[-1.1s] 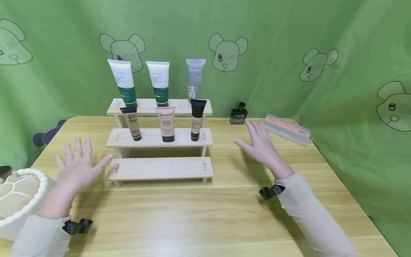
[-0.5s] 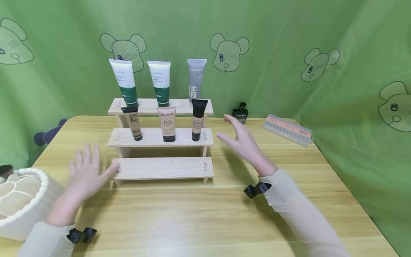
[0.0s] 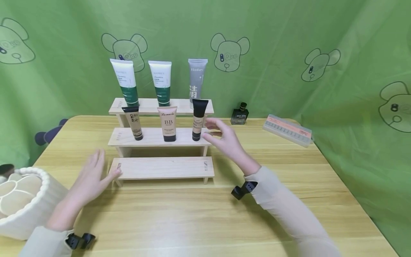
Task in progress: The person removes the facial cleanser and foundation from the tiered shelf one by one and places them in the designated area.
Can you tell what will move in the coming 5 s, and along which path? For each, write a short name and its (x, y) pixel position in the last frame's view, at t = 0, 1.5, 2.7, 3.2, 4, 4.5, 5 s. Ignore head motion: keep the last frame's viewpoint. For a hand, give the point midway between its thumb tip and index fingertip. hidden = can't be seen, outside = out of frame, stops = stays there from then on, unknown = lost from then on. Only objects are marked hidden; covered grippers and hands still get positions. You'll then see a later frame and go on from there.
slim black and beige foundation tube: (198, 120) (215, 117) (230, 142) stops
left hand: (123, 158) (133, 166) unknown
right hand: (214, 126) (223, 123) (241, 145) (240, 146) (241, 146) (241, 133) (217, 128)

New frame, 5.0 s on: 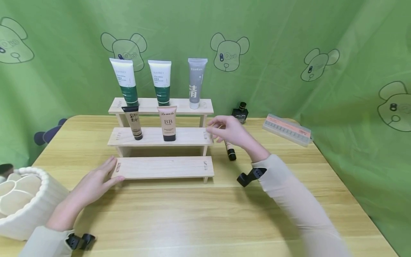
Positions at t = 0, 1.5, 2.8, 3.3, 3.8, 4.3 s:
pink BB cream tube: (168, 124) (168, 123) (243, 127) (249, 136) (248, 143) (248, 144)
right hand: (217, 128) (183, 129) (253, 135) (262, 140) (260, 144) (261, 144)

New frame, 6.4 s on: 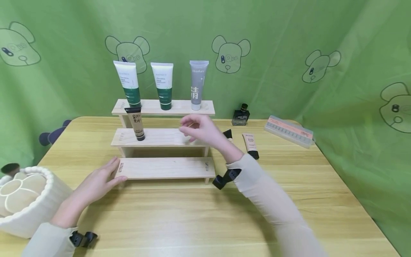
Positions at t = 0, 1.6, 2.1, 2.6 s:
tan foundation tube with black lettering: (137, 124) (137, 125) (150, 126) (181, 126)
right hand: (190, 127) (151, 127) (164, 130) (194, 131)

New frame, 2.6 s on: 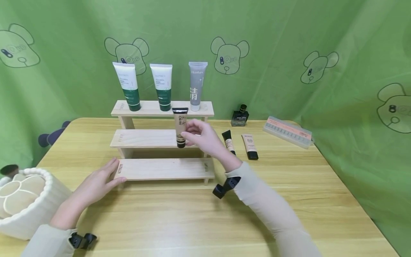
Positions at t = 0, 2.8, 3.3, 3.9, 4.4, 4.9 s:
tan foundation tube with black lettering: (180, 127) (272, 146) stops
right hand: (193, 132) (283, 146) (283, 145) (285, 133) (257, 111) (221, 97)

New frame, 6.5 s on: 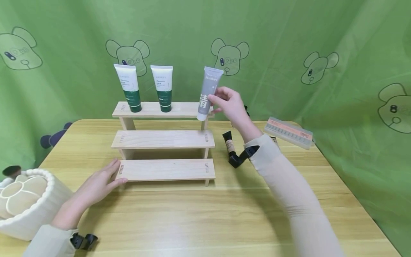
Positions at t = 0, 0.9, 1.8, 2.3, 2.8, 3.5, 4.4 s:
gray facial cleanser tube: (208, 94) (230, 147) (236, 185) (239, 188) stops
right hand: (219, 95) (242, 143) (247, 180) (249, 181) (252, 179) (245, 140) (194, 102)

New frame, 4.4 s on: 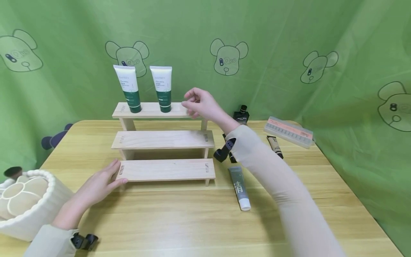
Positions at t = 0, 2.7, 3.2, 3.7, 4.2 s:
white and green facial cleanser tube: (163, 89) (218, 126) (237, 140) (255, 165) (261, 183)
right hand: (194, 102) (232, 123) (252, 136) (268, 158) (273, 176)

